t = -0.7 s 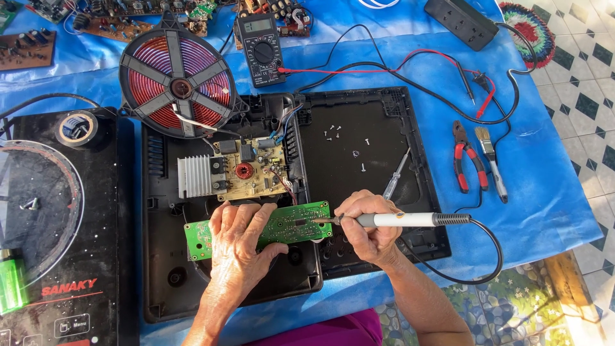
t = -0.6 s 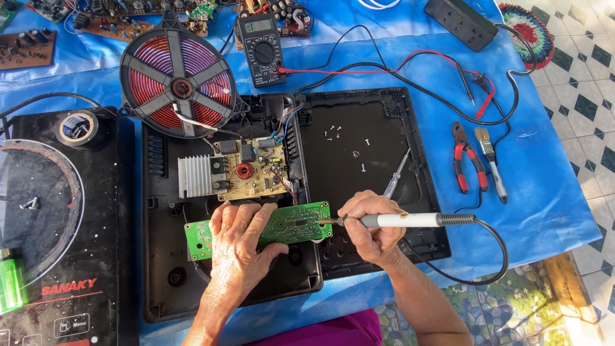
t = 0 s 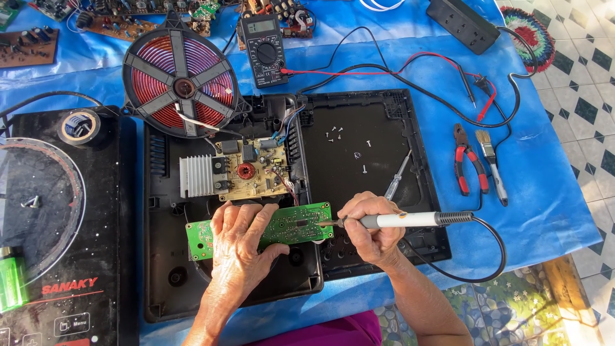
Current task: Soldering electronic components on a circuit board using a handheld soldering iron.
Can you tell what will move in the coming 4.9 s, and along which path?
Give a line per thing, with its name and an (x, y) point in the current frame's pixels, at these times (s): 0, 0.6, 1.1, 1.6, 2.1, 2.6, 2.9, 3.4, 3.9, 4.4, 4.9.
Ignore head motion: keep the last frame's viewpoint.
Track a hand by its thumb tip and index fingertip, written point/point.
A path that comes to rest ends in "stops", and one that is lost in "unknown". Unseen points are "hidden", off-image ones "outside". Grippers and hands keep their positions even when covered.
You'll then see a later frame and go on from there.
right hand: (351, 216)/(355, 216) (352, 216)/(357, 215) (351, 217)/(355, 216) (352, 216)/(357, 214) (349, 218)/(367, 212) (349, 216)/(355, 216) (352, 216)/(357, 216) (350, 217)/(362, 214) (347, 220)/(353, 218) stops

